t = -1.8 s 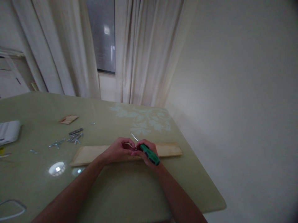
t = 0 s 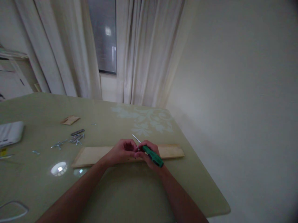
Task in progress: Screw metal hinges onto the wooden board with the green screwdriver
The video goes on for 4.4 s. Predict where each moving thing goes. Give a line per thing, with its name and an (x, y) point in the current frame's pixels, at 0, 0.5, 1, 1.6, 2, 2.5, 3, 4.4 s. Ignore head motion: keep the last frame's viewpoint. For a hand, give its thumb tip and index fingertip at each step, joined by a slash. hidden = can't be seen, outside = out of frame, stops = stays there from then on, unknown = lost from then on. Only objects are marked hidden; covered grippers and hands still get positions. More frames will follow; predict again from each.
green screwdriver: (148, 151) (148, 152) (148, 152) (148, 152) (149, 152) (149, 150) (157, 145) (158, 144)
metal hinge: (137, 151) (137, 152) (137, 152) (137, 152) (138, 149) (132, 159) stops
left hand: (138, 156)/(135, 152) (137, 158)/(134, 154) (137, 160)/(135, 155) (138, 159)/(134, 155) (137, 155)/(133, 152) (134, 156)/(131, 160) (132, 157)/(133, 158) (132, 162)/(133, 160)
right hand: (134, 155)/(138, 150) (133, 157)/(138, 152) (133, 158)/(138, 153) (133, 158)/(138, 153) (135, 154)/(140, 153) (138, 147)/(139, 147) (148, 138)/(153, 144) (149, 137)/(154, 144)

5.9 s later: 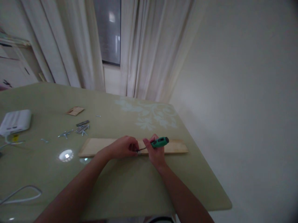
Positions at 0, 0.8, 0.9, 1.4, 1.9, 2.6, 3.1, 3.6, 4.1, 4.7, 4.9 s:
small silver screw: hidden hidden hidden hidden hidden hidden hidden hidden hidden (121, 130) (127, 141)
left hand: (136, 154)/(136, 153) (136, 155)/(137, 152) (136, 155)/(137, 152) (136, 155)/(136, 152) (136, 154)/(136, 152) (137, 152)/(136, 152) (88, 127)/(90, 127) (88, 129)/(92, 128) (91, 129)/(95, 129) (125, 131)/(125, 130) (136, 146)/(135, 146)

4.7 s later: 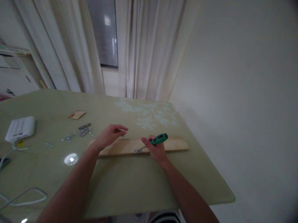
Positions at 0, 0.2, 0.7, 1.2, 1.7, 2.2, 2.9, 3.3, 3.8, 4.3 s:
green screwdriver: (154, 142) (154, 142) (153, 142) (153, 142) (153, 143) (152, 148) (139, 127) (138, 128) (137, 129) (134, 132)
small silver screw: (122, 130) (129, 141) (132, 148) (136, 150) (137, 149) (138, 147) (136, 148) stops
left hand: (125, 132)/(126, 131) (137, 145)/(136, 145) (133, 148)/(134, 147) (134, 151)/(136, 152) (137, 150)/(137, 150) (138, 150)/(137, 149) (137, 152)/(138, 150) stops
right hand: (142, 138)/(148, 147) (142, 138)/(148, 147) (142, 138)/(148, 147) (141, 139)/(149, 147) (142, 139)/(148, 147) (141, 142)/(158, 127) (130, 121)/(134, 114) (128, 123)/(133, 117) (129, 124)/(133, 118) (133, 126)/(124, 118)

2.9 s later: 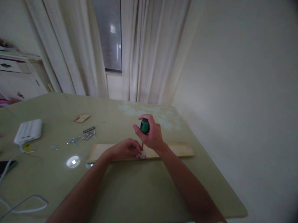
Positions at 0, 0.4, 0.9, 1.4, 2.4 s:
green screwdriver: (144, 132) (142, 133) (142, 134) (139, 138) (143, 139)
right hand: (135, 126)/(139, 119) (133, 128)/(137, 122) (133, 129)/(137, 123) (138, 131)/(129, 124) (140, 135)/(137, 127)

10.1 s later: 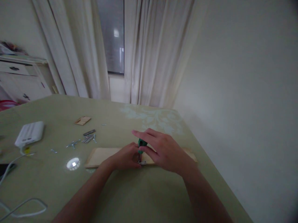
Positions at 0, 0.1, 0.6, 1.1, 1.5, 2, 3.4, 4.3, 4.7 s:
right hand: (140, 148)/(132, 133) (138, 149)/(135, 137) (135, 144)/(145, 140) (143, 148)/(151, 136) (137, 145)/(149, 139) (140, 147)/(148, 137) (138, 146)/(146, 138) (139, 144)/(147, 137) (144, 151)/(145, 138)

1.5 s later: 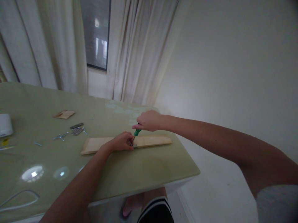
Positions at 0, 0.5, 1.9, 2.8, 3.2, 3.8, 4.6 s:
right hand: (134, 128)/(141, 125) (135, 130)/(139, 124) (134, 129)/(139, 124) (134, 128)/(139, 124) (138, 133)/(138, 125) (132, 128)/(138, 123) (137, 130)/(137, 124)

